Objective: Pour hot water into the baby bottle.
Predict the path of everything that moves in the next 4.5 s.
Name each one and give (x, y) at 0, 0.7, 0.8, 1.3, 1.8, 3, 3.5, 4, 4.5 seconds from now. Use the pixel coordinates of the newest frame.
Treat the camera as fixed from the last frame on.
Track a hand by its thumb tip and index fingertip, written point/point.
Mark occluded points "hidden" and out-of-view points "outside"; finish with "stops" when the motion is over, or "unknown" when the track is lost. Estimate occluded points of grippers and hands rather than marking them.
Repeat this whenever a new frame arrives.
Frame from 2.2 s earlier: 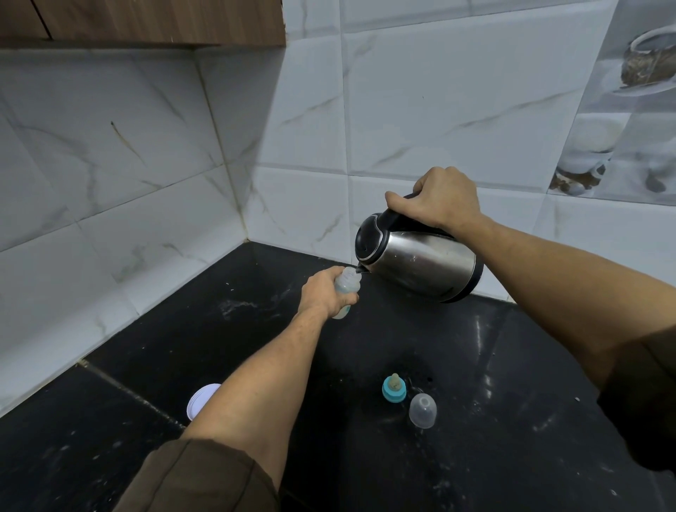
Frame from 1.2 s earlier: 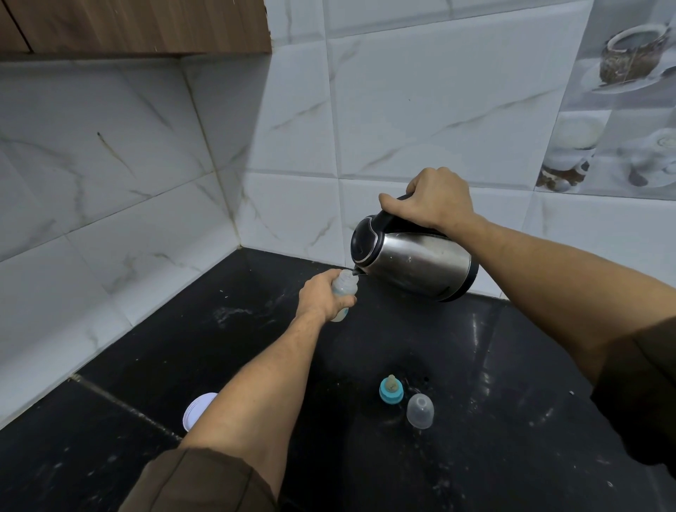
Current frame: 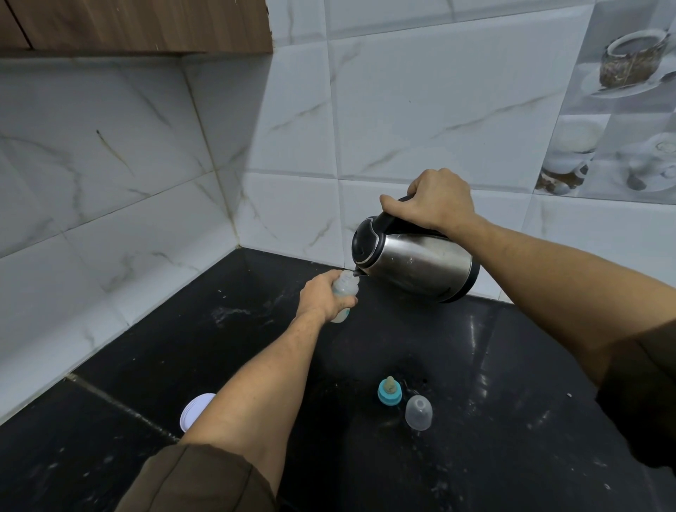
stainless steel electric kettle: (416, 260) (418, 260) (418, 260) (417, 260) (418, 260) (416, 265) (407, 284) (400, 304) (401, 306)
clear baby bottle: (342, 297) (344, 297) (344, 297) (344, 297) (345, 299) (345, 296) (344, 304) (344, 327) (339, 333)
left hand: (356, 301)/(348, 277) (356, 301)/(348, 276) (356, 300)/(348, 276) (356, 301)/(347, 277) (356, 302)/(349, 277) (357, 300)/(345, 277) (357, 309)/(341, 288) (356, 332)/(341, 311) (352, 337)/(337, 317)
right hand: (386, 200)/(422, 212) (388, 200)/(425, 211) (389, 199)/(426, 211) (387, 200)/(422, 212) (389, 202)/(426, 211) (405, 204)/(437, 212) (434, 230)/(446, 251) (434, 256)/(445, 277) (440, 261)/(445, 281)

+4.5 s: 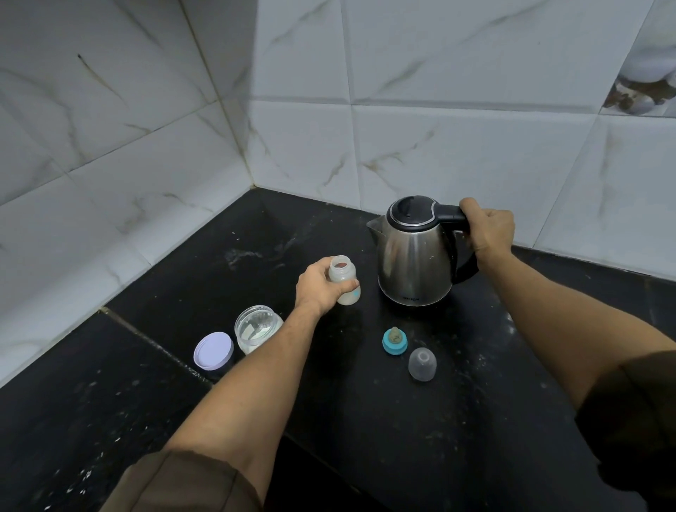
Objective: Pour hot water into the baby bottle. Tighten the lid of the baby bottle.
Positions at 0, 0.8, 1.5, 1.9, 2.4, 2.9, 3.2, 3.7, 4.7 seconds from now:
clear baby bottle: (344, 281) (349, 267) (347, 274) (342, 274) (348, 268) (346, 266) stops
teal screw-on lid with nipple: (395, 341) (395, 341) (390, 340) (370, 269) (348, 240) (344, 244) (343, 246) (344, 245) (344, 238)
left hand: (357, 286)/(343, 265) (361, 270)/(344, 249) (359, 277)/(341, 254) (354, 276)/(338, 254) (362, 271)/(345, 250) (360, 268)/(346, 255) stops
right hand: (462, 204)/(466, 228) (415, 210)/(422, 203) (400, 352)/(385, 331) (373, 281)/(367, 261) (353, 249)/(348, 230) (344, 252)/(351, 242) (329, 242)/(362, 239) (327, 240)/(363, 233) (340, 244)/(352, 236)

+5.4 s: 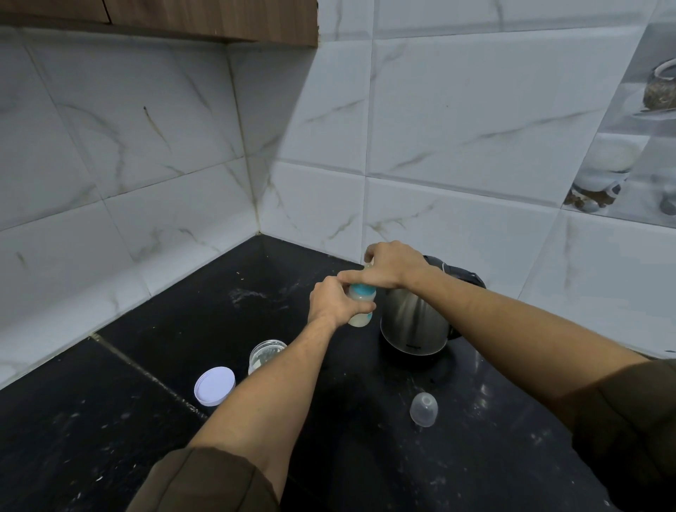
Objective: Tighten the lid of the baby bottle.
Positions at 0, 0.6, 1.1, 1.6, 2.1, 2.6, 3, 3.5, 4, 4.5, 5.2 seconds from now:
clear baby bottle: (360, 305) (361, 304) (363, 304) (368, 303) (368, 302) (369, 301) (367, 300) (362, 303) (358, 300) (359, 315) (378, 340)
teal screw-on lid with nipple: (362, 287) (363, 285) (365, 284) (371, 284) (370, 281) (371, 277) (368, 274) (363, 276) (358, 274) (362, 294) (379, 319)
left hand: (372, 306)/(358, 293) (374, 305)/(359, 290) (376, 306)/(361, 290) (382, 303)/(367, 287) (382, 304)/(370, 289) (382, 302)/(370, 290) (381, 301)/(368, 291) (377, 300)/(363, 292) (366, 297)/(360, 291) (374, 315)/(358, 305) (393, 338)/(372, 321)
right hand: (344, 279)/(369, 271) (346, 272)/(376, 272) (346, 269)/(381, 274) (361, 277)/(378, 268) (370, 286)/(381, 280) (357, 278)/(382, 275) (357, 282)/(376, 274) (348, 283)/(369, 275) (349, 280)/(366, 271) (356, 298)/(377, 301) (422, 415)/(429, 393)

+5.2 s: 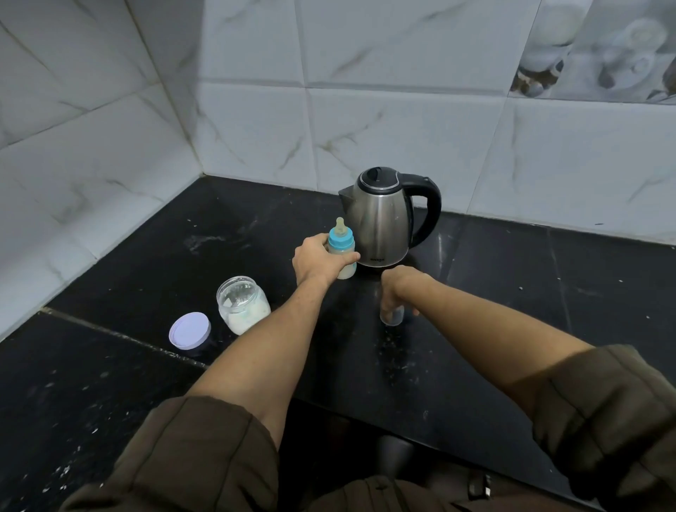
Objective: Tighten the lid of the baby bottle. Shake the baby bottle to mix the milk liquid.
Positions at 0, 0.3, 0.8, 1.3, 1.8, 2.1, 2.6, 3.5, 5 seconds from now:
clear baby bottle: (342, 259) (338, 259) (323, 248) (317, 233) (319, 222) (311, 219) (308, 184) (293, 114) (318, 71)
teal screw-on lid with nipple: (340, 239) (336, 238) (320, 225) (314, 212) (309, 200) (306, 196) (309, 153) (316, 79) (357, 55)
clear plastic dome cap: (392, 311) (373, 271) (333, 190) (313, 196) (308, 182) (305, 179) (308, 137) (325, 64) (373, 53)
left hand: (356, 254)/(333, 242) (351, 254)/(329, 242) (334, 241)/(313, 231) (330, 225)/(312, 220) (333, 208)/(316, 208) (319, 207)/(308, 208) (325, 185)/(302, 180) (265, 189)/(254, 186) (261, 207)/(247, 212)
right hand: (390, 316)/(395, 297) (368, 268)/(382, 266) (322, 190)/(332, 179) (304, 201)/(315, 192) (301, 188)/(311, 174) (297, 193)/(304, 164) (299, 156)/(308, 115) (290, 85)/(334, 59) (311, 48)/(348, 46)

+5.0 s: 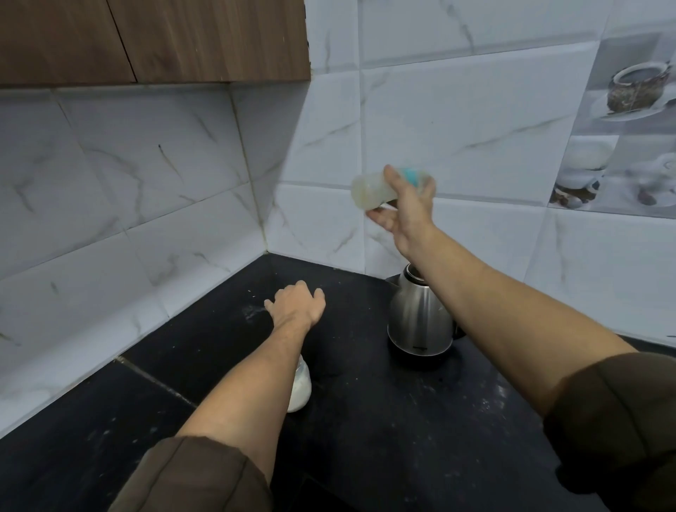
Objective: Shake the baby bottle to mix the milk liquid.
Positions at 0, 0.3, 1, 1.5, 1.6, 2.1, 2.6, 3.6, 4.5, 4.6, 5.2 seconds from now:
clear baby bottle: (377, 189) (381, 178) (350, 185) (381, 158) (356, 176) (351, 187) (365, 169) (333, 196) (370, 161) (374, 165) (353, 174)
teal screw-on lid with nipple: (409, 179) (415, 176) (374, 160) (416, 157) (381, 152) (370, 153) (401, 156) (353, 160) (407, 155) hidden hidden
clear plastic dome cap: (423, 181) (428, 179) (383, 152) (427, 161) (390, 145) (376, 139) (416, 154) (360, 148) hidden hidden hidden
left hand: (317, 288)/(304, 290) (321, 281)/(308, 285) (324, 273)/(310, 276) (323, 275)/(308, 276) (322, 275)/(308, 275) (322, 278)/(307, 276) stops
right hand: (374, 175)/(402, 172) (387, 161)/(414, 169) (365, 158)/(388, 155) (390, 138)/(406, 151) (361, 156)/(378, 149) (355, 162)/(380, 140) (375, 152)/(409, 151) (345, 160)/(375, 147) (378, 146)/(382, 160) (373, 151)/(368, 168) (365, 148)/(357, 165)

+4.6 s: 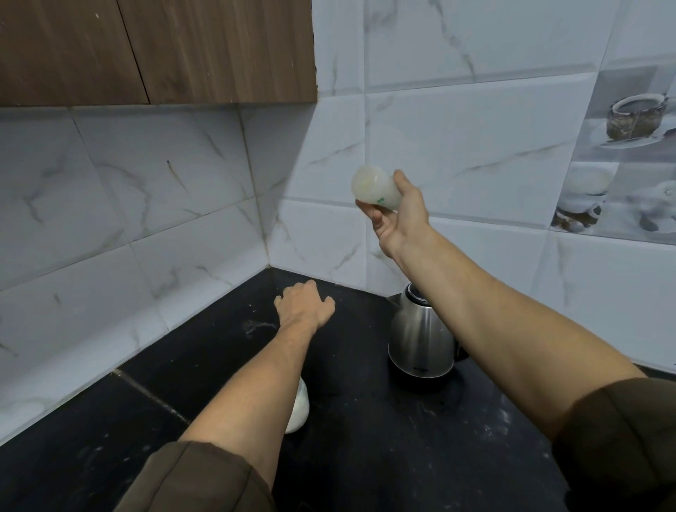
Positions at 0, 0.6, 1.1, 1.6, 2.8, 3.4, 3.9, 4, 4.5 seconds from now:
clear baby bottle: (377, 187) (356, 195) (369, 186) (359, 197) (339, 214) (360, 184) (358, 183) (335, 211) (335, 217)
teal screw-on lid with nipple: hidden hidden hidden (390, 181) (359, 178) (393, 164) (391, 166) (349, 172) (348, 174)
clear plastic dome cap: hidden hidden hidden hidden (367, 165) (406, 158) (403, 162) (353, 159) (353, 156)
right hand: (376, 173)/(371, 189) (368, 171)/(360, 186) (372, 175)/(367, 189) (358, 181)/(368, 181) (343, 190)/(376, 160) (373, 167)/(406, 160) (367, 161)/(381, 162) (341, 182)/(350, 160) (343, 185)/(360, 154)

